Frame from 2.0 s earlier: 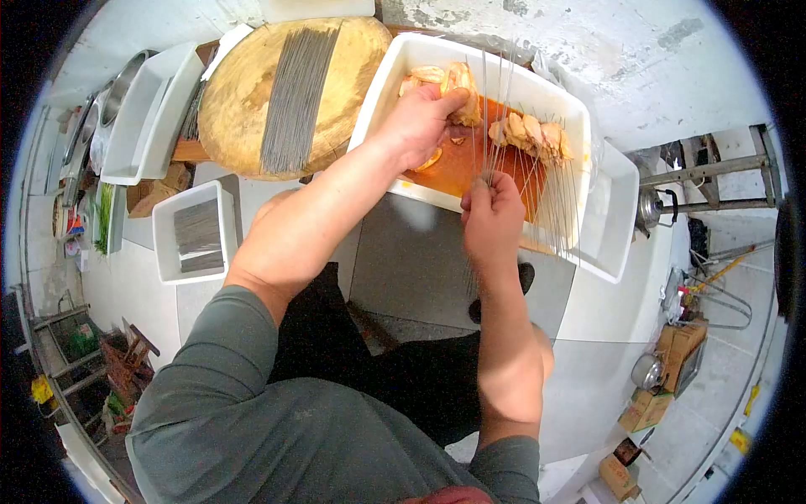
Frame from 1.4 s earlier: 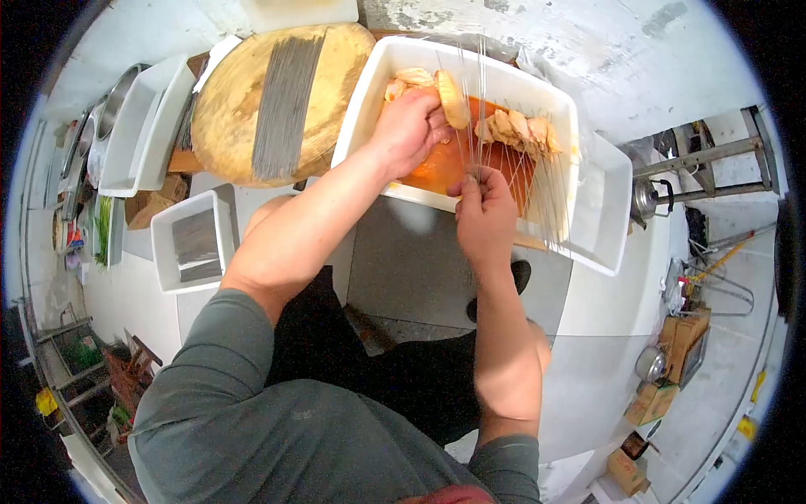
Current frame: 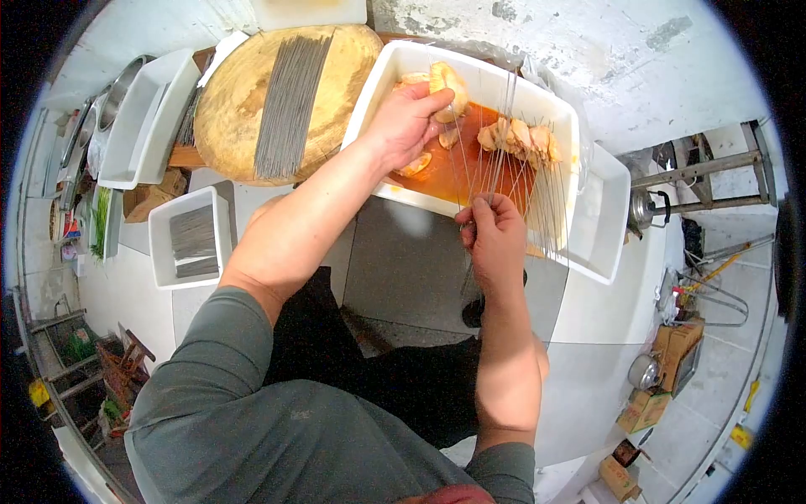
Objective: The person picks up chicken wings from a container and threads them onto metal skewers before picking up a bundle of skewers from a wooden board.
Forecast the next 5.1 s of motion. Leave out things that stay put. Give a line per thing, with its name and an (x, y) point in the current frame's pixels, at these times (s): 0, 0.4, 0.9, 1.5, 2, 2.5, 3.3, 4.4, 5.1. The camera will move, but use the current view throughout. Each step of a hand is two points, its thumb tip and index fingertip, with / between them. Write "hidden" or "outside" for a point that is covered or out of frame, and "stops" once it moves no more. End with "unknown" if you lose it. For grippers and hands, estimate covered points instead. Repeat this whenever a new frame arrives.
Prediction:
marinated chicken wing: (448, 92) (428, 74) (429, 75) (444, 89) (452, 90) (462, 107) (452, 100) (490, 136) (476, 124)
small bunch of metal skewers: (491, 176) (499, 182) (491, 187) (488, 181) (489, 171) (490, 155) (483, 162) (532, 155) (505, 142)
left hand: (452, 90)/(460, 91) (424, 72)/(435, 71) (425, 73)/(439, 74) (446, 92)/(457, 91) (455, 95)/(466, 97) (464, 109)/(475, 113) (449, 96)/(460, 102) (449, 119)/(445, 129) (440, 111)/(438, 127)
right hand: (478, 199)/(473, 200) (482, 209)/(481, 206) (478, 216)/(476, 216) (474, 205)/(471, 210) (474, 186)/(468, 190) (473, 173)/(468, 174) (466, 178)/(463, 179) (524, 170)/(521, 171) (500, 159)/(499, 163)

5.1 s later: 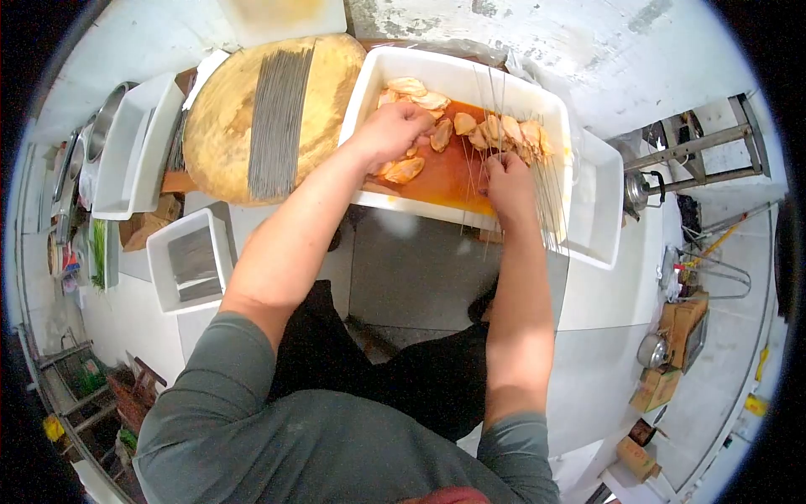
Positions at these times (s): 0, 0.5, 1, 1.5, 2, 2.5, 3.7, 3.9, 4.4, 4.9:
marinated chicken wing: hidden hidden hidden hidden hidden (406, 183) (426, 105) (422, 106) (406, 95) (407, 94)
small bunch of metal skewers: (496, 141) (548, 156) (573, 178) (574, 189) (569, 184) (564, 182) (475, 182) (471, 177) (474, 185) (471, 188)
left hand: (430, 117)/(429, 133) (425, 136)/(416, 133) (453, 131)/(447, 125) (452, 156)/(453, 151) (431, 181)/(437, 167) (431, 181)/(437, 159) (419, 101)/(430, 99) (421, 106)/(423, 104) (412, 86)/(410, 85) (409, 85)/(414, 84)
right hand: (493, 159)/(492, 163) (542, 178)/(535, 180) (568, 199)/(561, 198) (571, 209)/(564, 203) (565, 206)/(558, 199) (561, 206)/(554, 200) (477, 212)/(475, 210) (472, 206)/(469, 206) (475, 220)/(472, 216) (473, 218)/(470, 216)

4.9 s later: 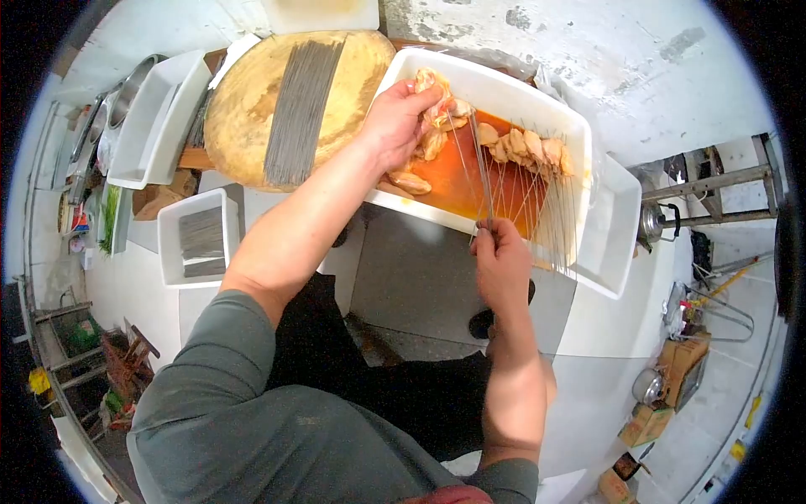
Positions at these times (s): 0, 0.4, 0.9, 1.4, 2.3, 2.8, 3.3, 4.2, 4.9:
marinated chicken wing: (432, 97) (439, 98) (448, 105) (440, 101) (462, 127) (453, 109) (452, 107) (417, 79) (419, 78)
small bunch of metal skewers: (486, 199) (482, 199) (483, 191) (477, 174) (477, 165) (465, 175) (462, 176) (481, 202) (482, 205)
left hand: (434, 88)/(440, 87) (447, 96)/(442, 92) (455, 104)/(455, 107) (439, 90)/(447, 96) (466, 124)/(473, 128) (452, 105)/(454, 110) (452, 101)/(451, 110) (413, 73)/(418, 76) (417, 73)/(428, 78)
right hand: (484, 230)/(482, 228) (476, 228)/(476, 227) (476, 217)/(474, 218) (472, 202)/(471, 200) (469, 195)/(465, 194) (465, 207)/(459, 208) (469, 205)/(463, 207) (479, 226)/(477, 222) (480, 228)/(474, 228)

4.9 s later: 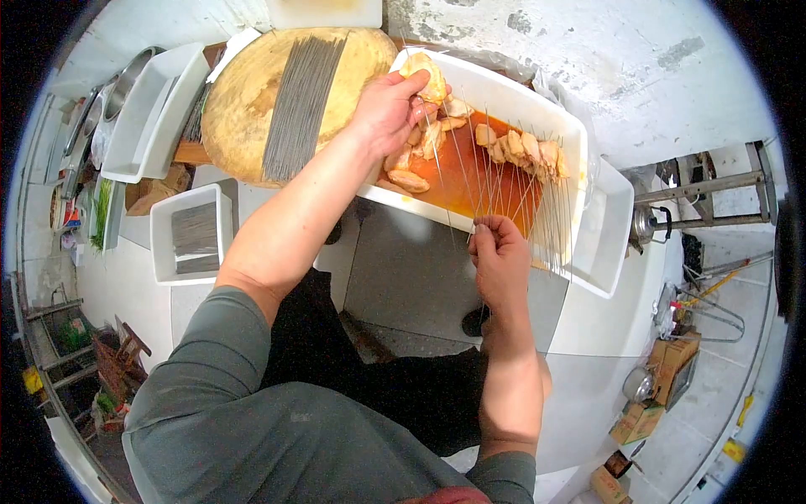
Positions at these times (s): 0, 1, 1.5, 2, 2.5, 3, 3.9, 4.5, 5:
marinated chicken wing: (424, 78) (438, 83) (453, 94) (455, 103) (449, 103) (501, 141) (506, 143) (506, 143) hidden
marinated chicken wing: hidden hidden hidden hidden hidden hidden (438, 145) (439, 144) (442, 114)
small bunch of metal skewers: (482, 204) (480, 201) (484, 177) (486, 158) (498, 161) (525, 165) (589, 205) (570, 220) (509, 214)
left hand: (423, 73)/(433, 78) (442, 84)/(445, 87) (455, 97)/(460, 98) (456, 103)/(459, 106) (450, 105)/(453, 109) (456, 113)/(459, 124) (441, 134)/(429, 132) (452, 147)/(437, 138) (445, 115)/(445, 114)
right hand: (480, 226)/(474, 227) (477, 221)/(474, 223) (474, 197)/(466, 204) (478, 179)/(472, 179) (488, 182)/(481, 182) (520, 180)/(515, 184) (578, 224)/(567, 221) (567, 240)/(556, 239) (512, 241)/(510, 236)

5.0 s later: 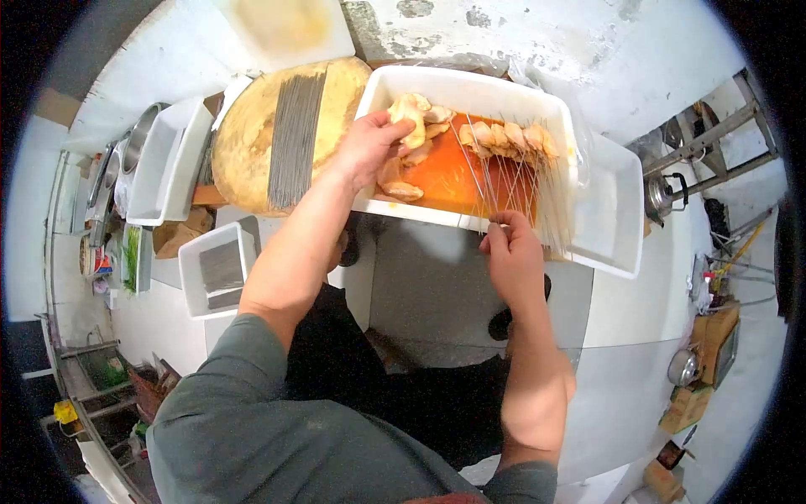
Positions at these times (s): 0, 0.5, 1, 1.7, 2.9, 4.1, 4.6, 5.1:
marinated chicken wing: (408, 120) (397, 108) (394, 104) (403, 103) (432, 111) (453, 130) stops
small bunch of metal skewers: (487, 199) (464, 190) (466, 192) (472, 195) (453, 161) (447, 183) (444, 169) (433, 170)
left hand: (409, 119)/(412, 119) (387, 95)/(399, 96) (385, 95)/(395, 95) (399, 98)/(407, 94) (423, 116)/(424, 114) (401, 96)/(410, 95) (413, 106)/(423, 107) (400, 97)/(412, 101)
right hand: (495, 225)/(495, 221) (470, 217)/(470, 216) (473, 222)/(474, 220) (474, 218)/(476, 217) (456, 180)/(452, 183) (452, 205)/(454, 207) (450, 190)/(450, 191) (443, 195)/(444, 191)

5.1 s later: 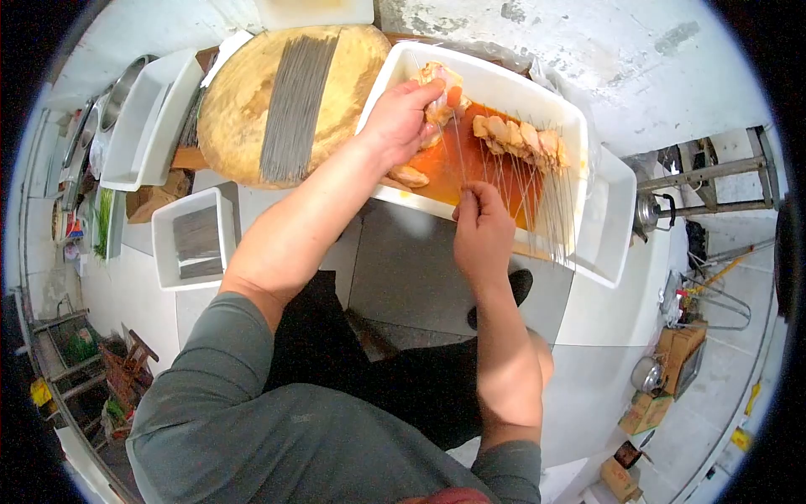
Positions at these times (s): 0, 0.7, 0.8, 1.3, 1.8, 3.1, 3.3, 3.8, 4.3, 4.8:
marinated chicken wing: (441, 92) (440, 94) (435, 92) (444, 97) (506, 131) hidden hidden hidden hidden hidden
marinated chicken wing: hidden hidden hidden hidden hidden hidden hidden hidden (441, 114) (461, 104)
small bunch of metal skewers: (460, 168) (455, 161) (455, 162) (464, 161) (520, 177) hidden hidden hidden hidden hidden
small bunch of metal skewers: hidden hidden hidden hidden hidden (307, 98) (324, 103) (311, 63) (501, 147) (528, 211)
left hand: (436, 82)/(448, 89) (432, 87)/(443, 95) (427, 74)/(440, 83) (439, 83)/(450, 94) (436, 153)/(435, 143) (455, 150)/(459, 143) (446, 149)/(448, 145) (437, 147)/(431, 146) (447, 109)/(446, 111) (465, 97)/(471, 100)
right hand: (468, 196)/(467, 191) (466, 188)/(467, 182) (462, 197)/(462, 196) (473, 196)/(469, 195) (527, 189)/(532, 180) (300, 110)/(327, 108) (321, 114)/(332, 116) (306, 69)/(309, 75) (489, 195)/(492, 191) (512, 250)/(516, 246)

